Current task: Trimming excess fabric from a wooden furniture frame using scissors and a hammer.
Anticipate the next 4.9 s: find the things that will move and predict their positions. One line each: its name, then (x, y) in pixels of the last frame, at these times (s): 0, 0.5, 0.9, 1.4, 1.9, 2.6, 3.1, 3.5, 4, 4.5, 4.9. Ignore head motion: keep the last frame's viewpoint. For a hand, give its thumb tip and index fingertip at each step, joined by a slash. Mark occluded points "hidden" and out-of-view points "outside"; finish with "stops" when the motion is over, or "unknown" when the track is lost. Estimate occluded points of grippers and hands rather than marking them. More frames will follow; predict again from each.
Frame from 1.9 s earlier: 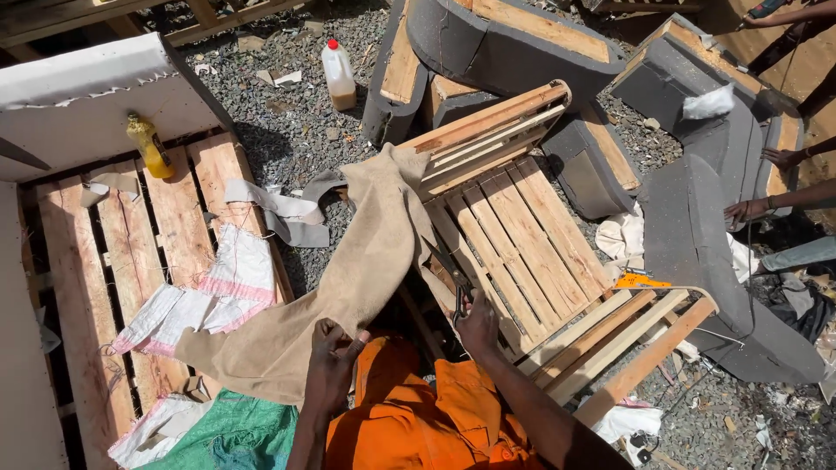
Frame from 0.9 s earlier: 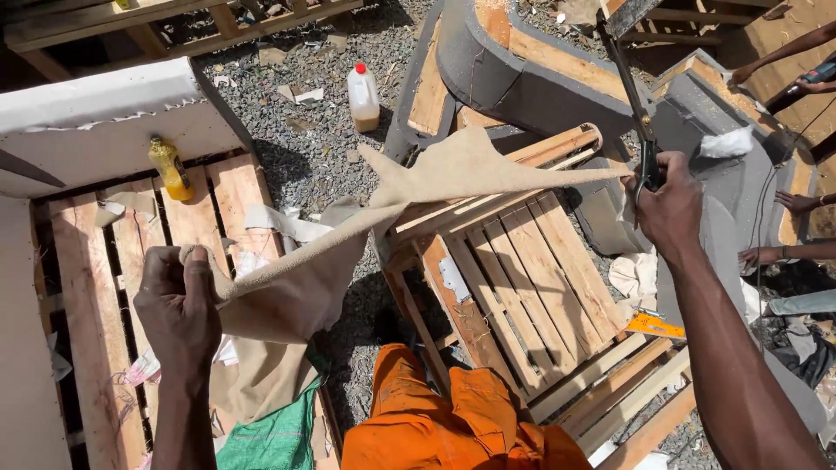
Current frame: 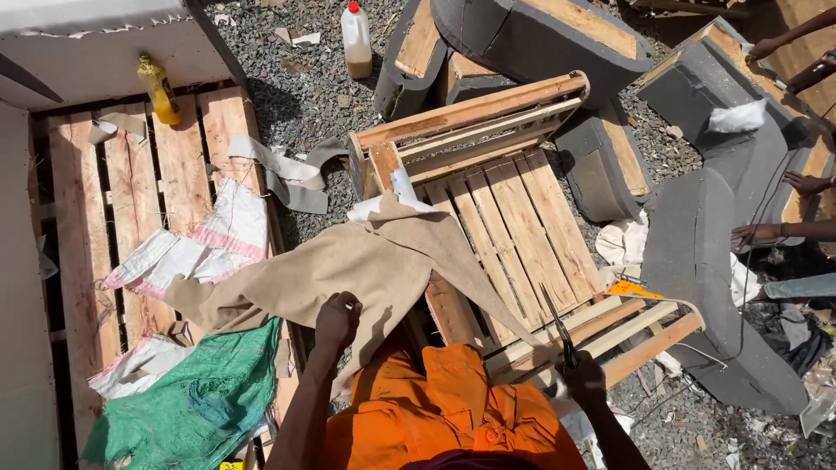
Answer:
large beige fabric piece: (346, 272) (377, 276) (346, 254) (340, 270) (332, 286) (334, 261) (345, 260) (333, 264) (323, 252) (304, 265) (299, 268)
black-handled scissors: (563, 334) (580, 370) (579, 372) (567, 347) (557, 327) (442, 178) (388, 161) (355, 143) (454, 242) (445, 296) (433, 314)
left hand: (358, 307)/(355, 306) (407, 184)/(413, 188) (421, 199)/(415, 189) (401, 302)/(399, 299) (407, 315)/(401, 310) (410, 335)/(403, 318) (410, 335)/(403, 328) (412, 331)/(402, 318) (411, 293)/(404, 298) (388, 269)/(381, 274) (380, 264)/(375, 271)
right hand: (557, 364)/(569, 361) (578, 401)/(589, 408) (567, 403)/(582, 415) (564, 379)/(584, 391) (552, 357)/(577, 362) (436, 213)/(449, 204) (395, 196)/(406, 181) (384, 170)/(380, 157) (442, 268)/(453, 268) (448, 313)/(447, 327) (439, 318)/(450, 348)

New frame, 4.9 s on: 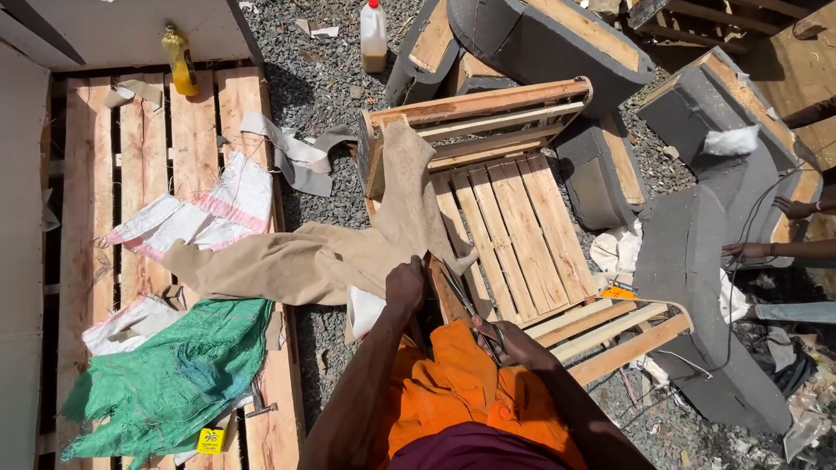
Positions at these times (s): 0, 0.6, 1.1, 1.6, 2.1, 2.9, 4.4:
large beige fabric piece: (350, 258) (347, 248) (359, 240) (364, 241) (362, 238) (361, 238) (360, 250)
black-handled scissors: (473, 316) (456, 281) (470, 272) (470, 261) (474, 250) (472, 248) (465, 246)
left hand: (425, 264)/(418, 271) (435, 266)/(434, 263) (450, 265)/(446, 261) (448, 266)/(448, 258) (446, 255)/(452, 269) (443, 267)/(446, 263) (440, 283)/(444, 266)
right hand: (479, 320)/(484, 350) (453, 291)/(456, 300) (469, 292)/(481, 314) (467, 275)/(479, 295) (471, 265)/(484, 287) (468, 258)/(471, 278) (461, 258)/(467, 275)

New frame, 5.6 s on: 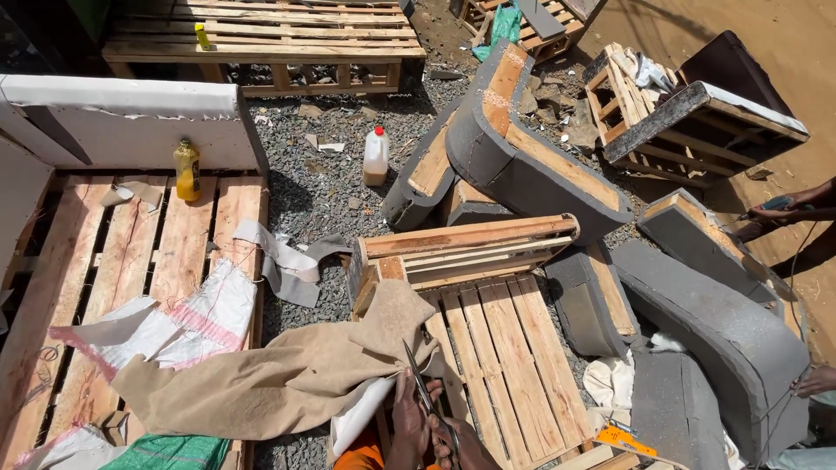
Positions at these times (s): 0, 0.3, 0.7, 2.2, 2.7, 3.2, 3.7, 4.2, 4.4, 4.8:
large beige fabric piece: (307, 372) (300, 380) (295, 374) (300, 380) (307, 379) (327, 370) (328, 370) (304, 368) (295, 373) (320, 363)
black-handled scissors: (423, 389) (423, 391) (415, 386) (425, 389) (426, 359) (448, 336) (473, 312) (463, 352) (500, 348) (550, 329)
small beige fabric scrap: hidden hidden hidden hidden hidden hidden hidden (451, 388) (465, 388) (536, 349)
left hand: (410, 374)/(412, 365) (401, 368)/(410, 364) (396, 372)/(396, 379) (407, 430)/(410, 429) (412, 441)/(411, 447) (414, 428)/(414, 427) (423, 422)/(423, 420) (420, 384)/(423, 385) (411, 348)/(412, 356) (457, 361)/(457, 369)
right hand: (436, 413)/(440, 438) (431, 414)/(433, 441) (427, 418)/(429, 407) (429, 375)/(424, 418) (433, 346)/(432, 383) (449, 335)/(444, 367) (496, 305)/(458, 337) (452, 406)/(453, 377) (491, 387)/(501, 378) (528, 356)/(552, 375)

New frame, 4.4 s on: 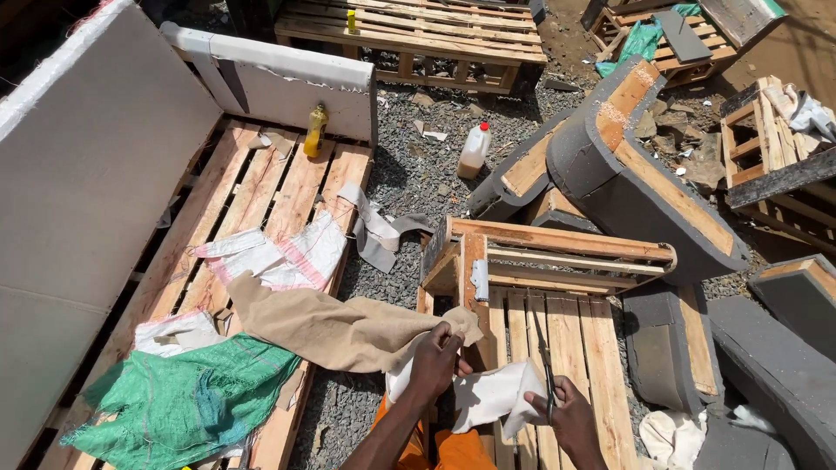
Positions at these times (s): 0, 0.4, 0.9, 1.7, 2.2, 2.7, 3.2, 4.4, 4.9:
large beige fabric piece: (353, 333) (377, 330) (353, 329) (349, 279) (354, 326) (382, 329) (401, 339) (392, 340) (421, 345)
black-handled scissors: (546, 363) (604, 357) (494, 307) (470, 181) (547, 102) (524, 387) (528, 416) (538, 443) (545, 454)
small beige fabric scrap: (499, 396) (582, 376) (544, 353) stops
left hand: (461, 338)/(460, 346) (504, 361)/(502, 369) (442, 385)/(434, 345) (400, 361)/(404, 351) (420, 425)/(407, 406) (490, 404)/(480, 398) (452, 424)/(441, 454) (372, 439)/(375, 432) (484, 469)/outside
right hand: (529, 398)/(541, 393) (574, 377)/(596, 404) (470, 348)/(478, 345) (426, 225)/(441, 226) (509, 135)/(527, 129) (509, 416)/(503, 413) (498, 447)/(510, 451) (511, 465)/outside outside

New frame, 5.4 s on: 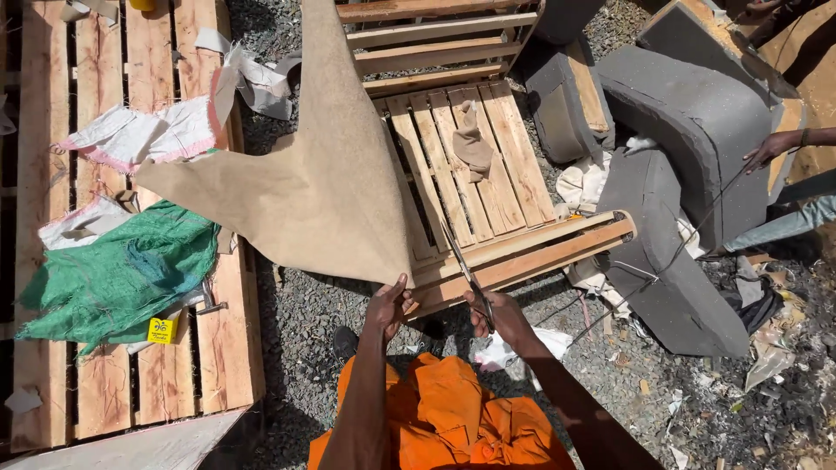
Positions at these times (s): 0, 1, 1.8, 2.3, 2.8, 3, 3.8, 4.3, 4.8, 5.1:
large beige fabric piece: (313, 189) (340, 197) (316, 194) (304, 200) (315, 203) (317, 207) (305, 197) (319, 174) (319, 181) (325, 181)
black-handled scissors: (469, 277) (446, 298) (431, 299) (415, 273) (413, 255) (415, 250) (398, 250) (410, 248) stops
left hand: (406, 276)/(405, 285) (427, 276)/(420, 290) (421, 303)/(419, 308) (408, 316)/(407, 323) (408, 339)/(412, 331) (411, 351)/(415, 339) (361, 344)/(355, 345) (391, 234)/(379, 233) (403, 247)/(395, 243) (397, 241)/(392, 238)
right hand: (466, 296)/(475, 316) (461, 315)/(461, 343) (440, 311)/(443, 344) (423, 284)/(427, 313) (415, 262)/(420, 289) (418, 252)/(422, 286) (399, 254)/(407, 282) (418, 263)/(417, 289) (423, 268)/(416, 286) (412, 269)/(420, 286)

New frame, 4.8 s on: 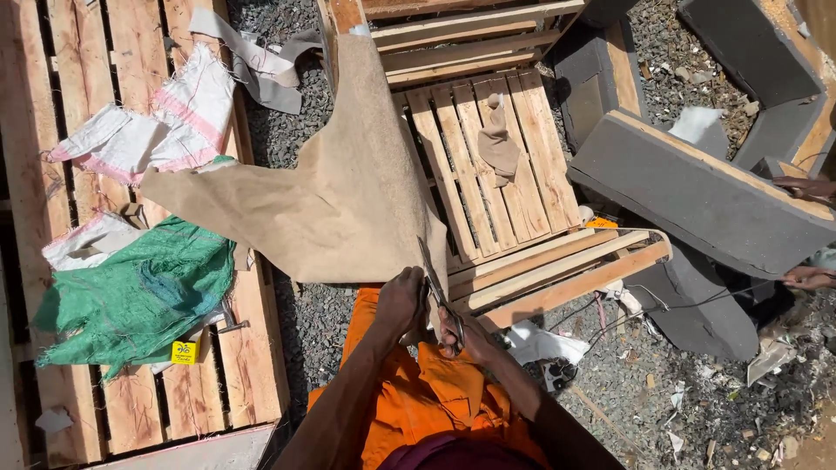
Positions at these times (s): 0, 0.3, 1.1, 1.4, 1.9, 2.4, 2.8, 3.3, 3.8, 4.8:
large beige fabric piece: (340, 209) (346, 210) (320, 215) (310, 203) (312, 214) (318, 207) (321, 204) (324, 192) (326, 184) (336, 179)
black-handled scissors: (438, 290) (437, 290) (432, 300) (433, 290) (434, 295) (427, 293) (424, 268) (424, 223) (418, 196) (404, 111)
left hand: (426, 286)/(419, 281) (420, 278)/(414, 275) (412, 285)/(417, 275) (397, 264)/(405, 263) (408, 279)/(396, 270) (409, 275)/(406, 274) (413, 281)/(413, 286) (412, 277)/(415, 283) (416, 281)/(417, 280) (418, 292)/(417, 286)
right hand: (448, 315)/(437, 328) (436, 315)/(442, 329) (450, 309)/(445, 337) (450, 302)/(448, 331) (449, 300)/(446, 331) (438, 293)/(428, 321) (430, 271)/(426, 299) (424, 228)/(428, 257) (416, 189)/(420, 222) (405, 118)/(414, 153)

